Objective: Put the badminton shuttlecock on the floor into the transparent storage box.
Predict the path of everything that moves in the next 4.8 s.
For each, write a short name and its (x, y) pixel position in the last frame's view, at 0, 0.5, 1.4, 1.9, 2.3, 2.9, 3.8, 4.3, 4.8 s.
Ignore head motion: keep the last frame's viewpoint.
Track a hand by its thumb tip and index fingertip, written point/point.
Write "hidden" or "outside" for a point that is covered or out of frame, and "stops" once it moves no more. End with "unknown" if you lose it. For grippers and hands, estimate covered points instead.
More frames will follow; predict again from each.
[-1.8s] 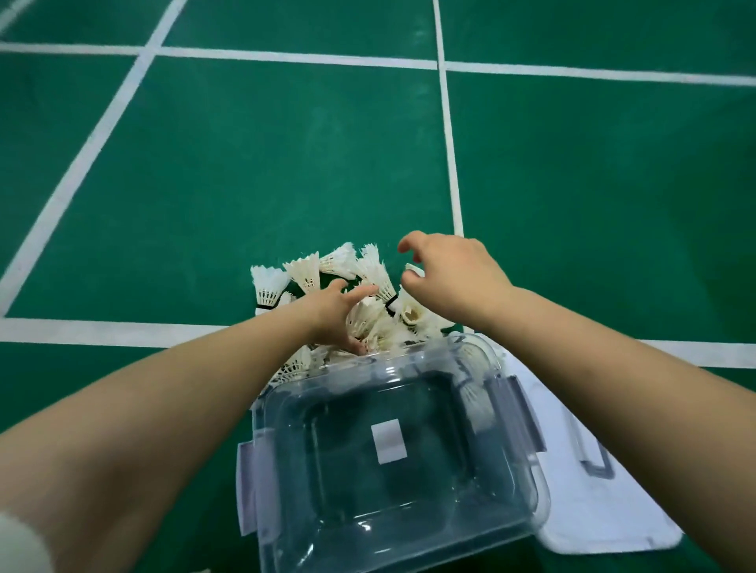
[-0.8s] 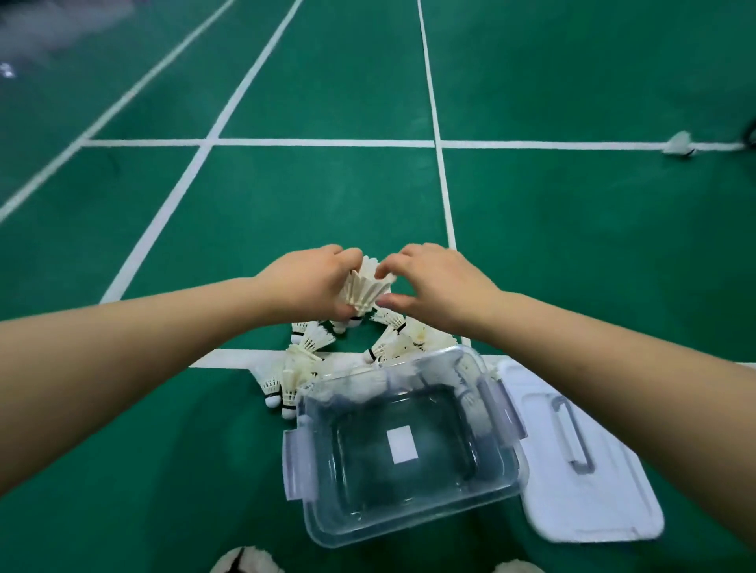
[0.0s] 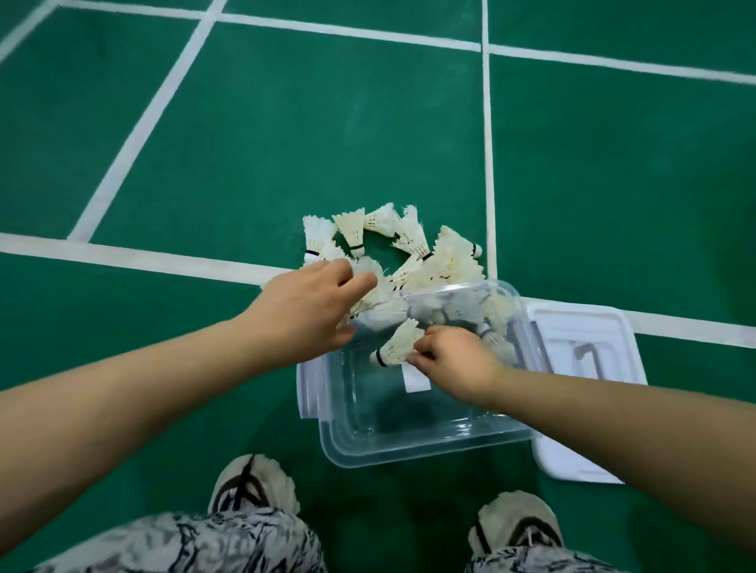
white feather shuttlecock: (397, 344) (374, 352) stops
white feather shuttlecock: (376, 301) (386, 297) (429, 353) (394, 353) stops
white feather shuttlecock: hidden hidden hidden hidden hidden hidden (444, 338) (413, 350) (416, 350)
left hand: (354, 326)/(364, 282) (346, 350)/(351, 313) (391, 368)/(417, 314) (391, 378)/(393, 330) (385, 377)/(383, 329) (416, 361)/(411, 307) (404, 362)/(400, 294) (390, 349)/(394, 294) (417, 288)/(421, 235)
right hand: (407, 353)/(425, 370) (383, 360)/(391, 353) (435, 356)/(448, 379) (402, 361)/(401, 370) (399, 366)/(397, 358) (396, 373)/(383, 325) (455, 324)/(463, 342) (426, 351)/(425, 354) (451, 309)/(437, 307)

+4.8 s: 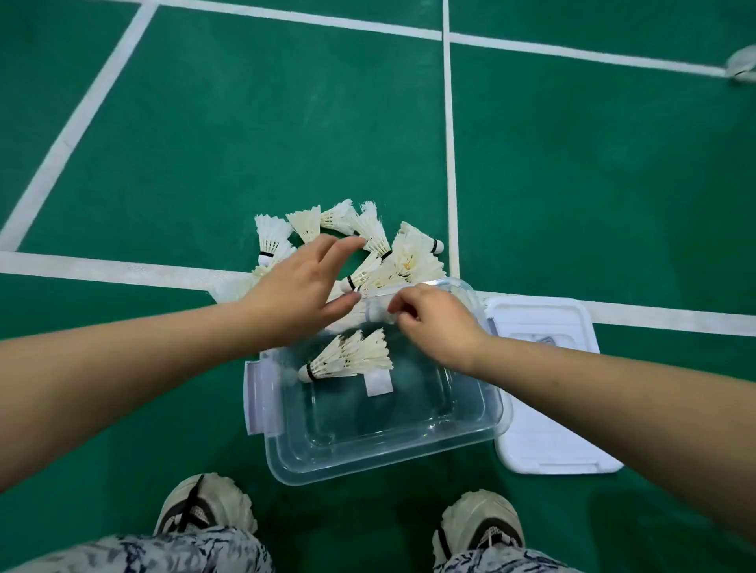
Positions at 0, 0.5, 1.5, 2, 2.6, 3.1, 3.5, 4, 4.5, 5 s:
white feather shuttlecock: hidden (419, 252) (419, 266) (399, 255) (382, 197) (359, 210) (364, 290) (370, 300) (375, 300) (404, 278)
white feather shuttlecock: hidden hidden hidden hidden hidden (370, 254) (380, 329) (383, 335) (370, 335) (360, 337)
shuttlecock with red inside: hidden hidden hidden (366, 286) (345, 240) (311, 274) (319, 359) (332, 392) (337, 390) (324, 387)
white feather shuttlecock: hidden hidden hidden hidden hidden (271, 258) (283, 351) (295, 384) (298, 385) (284, 379)
left hand: (362, 290)/(365, 234) (399, 266)/(404, 202) (413, 282)/(416, 266) (394, 284)/(393, 263) (378, 228)/(375, 207) (349, 260)/(347, 240) (362, 340)/(363, 310) (360, 355)/(367, 331) (368, 355)/(372, 332) (349, 351)/(343, 344)
right hand: (402, 310)/(389, 308) (446, 275)/(428, 271) (433, 303)/(420, 302) (435, 305)/(421, 304) (437, 279)/(422, 266) (392, 246)/(390, 182) (387, 309)/(383, 297) (382, 301)/(384, 294) (387, 296)/(391, 295) (423, 271)/(431, 275)

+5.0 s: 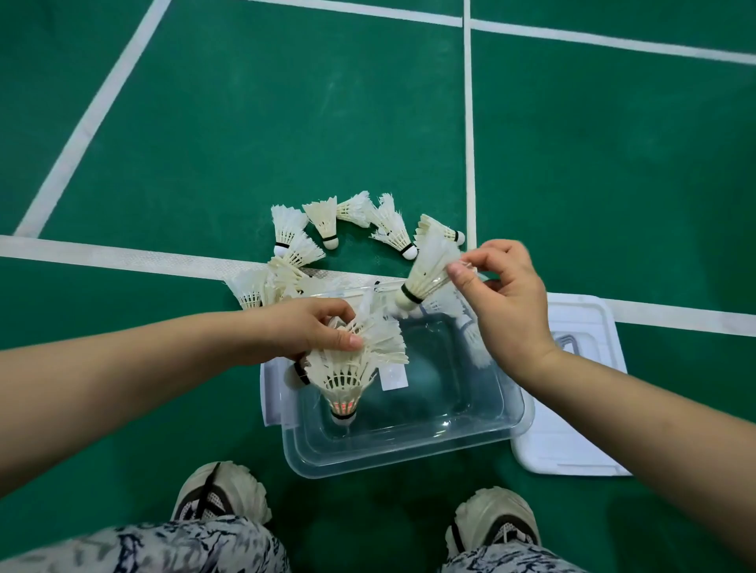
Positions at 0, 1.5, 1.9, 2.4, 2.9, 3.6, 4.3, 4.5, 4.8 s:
white feather shuttlecock: (428, 271) (408, 339) stops
white feather shuttlecock: (378, 331) (375, 319) (388, 319) (401, 324) (413, 326) (424, 328) (431, 334) stops
shuttlecock with red inside: (341, 380) (352, 380) (358, 379) (368, 384) (352, 381) (354, 382) (358, 378) (360, 365) (365, 357)
white feather shuttlecock: (301, 371) (307, 371) (315, 371) (324, 375) hidden hidden hidden hidden (326, 366)
left hand: (367, 345)/(360, 337) (373, 340)/(359, 331) (382, 338)/(372, 327) (397, 345)/(390, 329) (374, 342)/(365, 327) (375, 343)/(370, 318) (373, 335)/(361, 324) (372, 323)/(358, 317) (366, 314)/(338, 320)
right hand: (445, 264)/(454, 269) (431, 349)/(427, 323) (413, 328)/(402, 308) (400, 337)/(422, 347) (447, 310)/(447, 314) (454, 337)/(443, 339) (421, 352)/(408, 292) (389, 390)/(370, 341) (378, 384)/(376, 375)

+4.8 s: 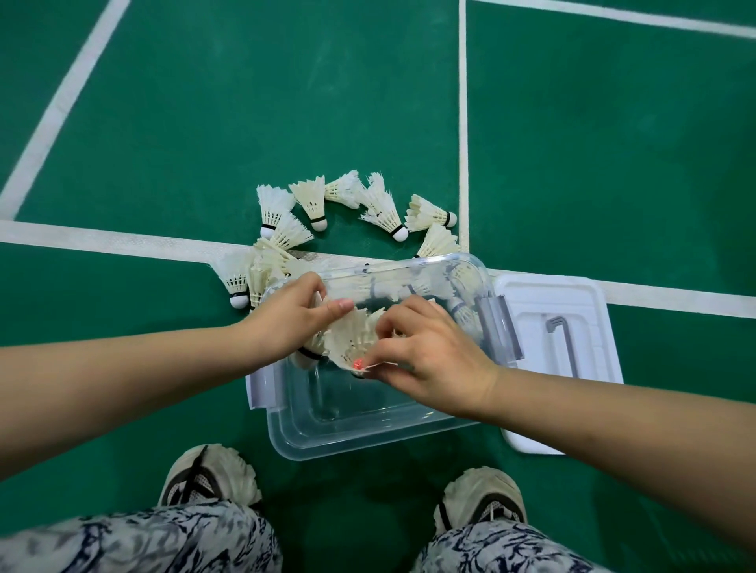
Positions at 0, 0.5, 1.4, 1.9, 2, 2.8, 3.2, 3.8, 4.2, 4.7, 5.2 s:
shuttlecock with red inside: (353, 341) (364, 397) (345, 400) stops
white feather shuttlecock: (311, 350) (325, 319) (337, 316) (389, 323) (395, 350) (370, 391) stops
white feather shuttlecock: hidden hidden hidden hidden hidden hidden hidden (288, 270) (287, 274) (287, 247) (297, 250)
left hand: (352, 297)/(324, 304) (353, 326)/(333, 306) (365, 335)/(355, 286) (371, 335)/(367, 275) (367, 333)/(364, 276) (348, 325)/(350, 276) (280, 232)/(265, 185) (273, 289)/(289, 255) (274, 286)/(281, 265) (259, 271)/(268, 262) (266, 294)/(272, 251)
right hand: (363, 368)/(362, 359) (385, 404)/(380, 415) (360, 349)/(352, 339) (401, 336)/(416, 346) (409, 352)/(424, 357) (386, 388)/(377, 393) (390, 355)/(374, 363) (388, 367)/(372, 379) stops

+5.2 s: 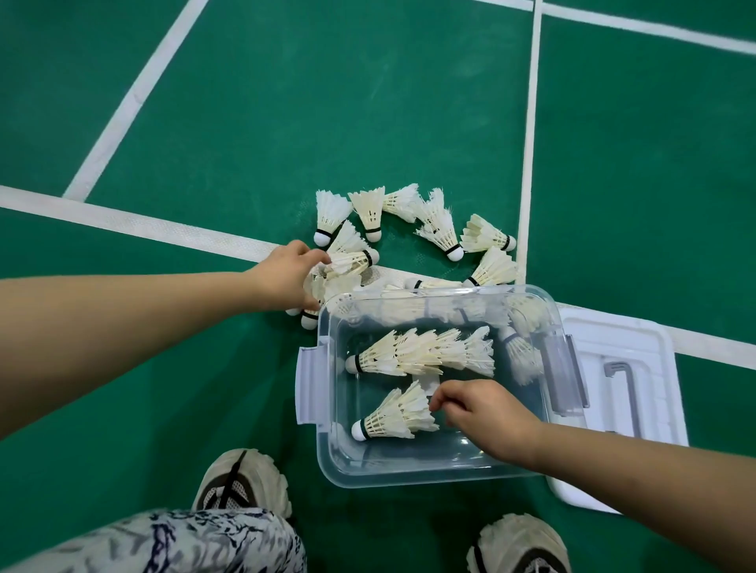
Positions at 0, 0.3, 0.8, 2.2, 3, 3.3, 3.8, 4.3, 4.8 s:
white feather shuttlecock: (353, 260) (359, 267) (359, 267) (318, 238) (383, 202) (424, 275) (472, 290) (461, 404) (430, 411)
cream feather shuttlecock: hidden hidden hidden (322, 278) (399, 287) (438, 365) (414, 360) (416, 344) (417, 342)
white feather shuttlecock: hidden hidden hidden (290, 306) (361, 317) (399, 388) (379, 387) (387, 373) (389, 371)
left hand: (319, 302)/(328, 258) (325, 307)/(346, 238) (325, 303)/(347, 253) (310, 295)/(295, 283) (373, 296)/(356, 281) (410, 368)/(412, 356) (392, 370)/(382, 357) (394, 354)/(385, 343) (398, 353)/(388, 343)
right hand: (445, 396)/(427, 405) (444, 396)/(425, 404) (444, 397)/(428, 407) (452, 397)/(432, 403) (457, 271)/(442, 285) (407, 310)/(396, 294) (455, 307)/(465, 284) (487, 392)/(469, 379) (431, 440)/(412, 374)

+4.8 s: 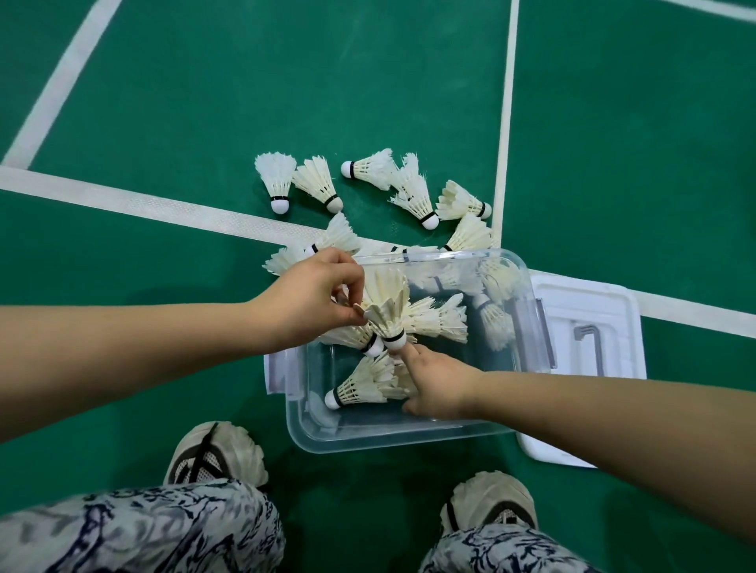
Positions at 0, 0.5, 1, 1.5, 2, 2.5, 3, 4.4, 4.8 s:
white feather shuttlecock: (402, 377) (418, 374) stops
cream feather shuttlecock: (385, 307) (390, 318) (425, 330) (453, 342) (447, 370) (445, 354) (438, 372) stops
white feather shuttlecock: (357, 338) (355, 347) (379, 357) (363, 350) (362, 344) (366, 346) (371, 348) (457, 331) (454, 353)
left hand: (366, 320)/(355, 308) (369, 328)/(360, 318) (382, 338)/(411, 316) (372, 342)/(399, 311) (369, 334)/(394, 309) (366, 329)/(387, 311) (374, 332)/(391, 316) (395, 322)/(425, 292) (389, 331)/(416, 304)
right hand: (404, 405)/(385, 343) (402, 361)/(409, 284) (405, 353)/(391, 281) (432, 372)/(433, 313) (430, 397)/(433, 337) (433, 375)/(439, 329) (453, 364)/(444, 350) (458, 309)/(465, 320) (471, 341)/(472, 345)

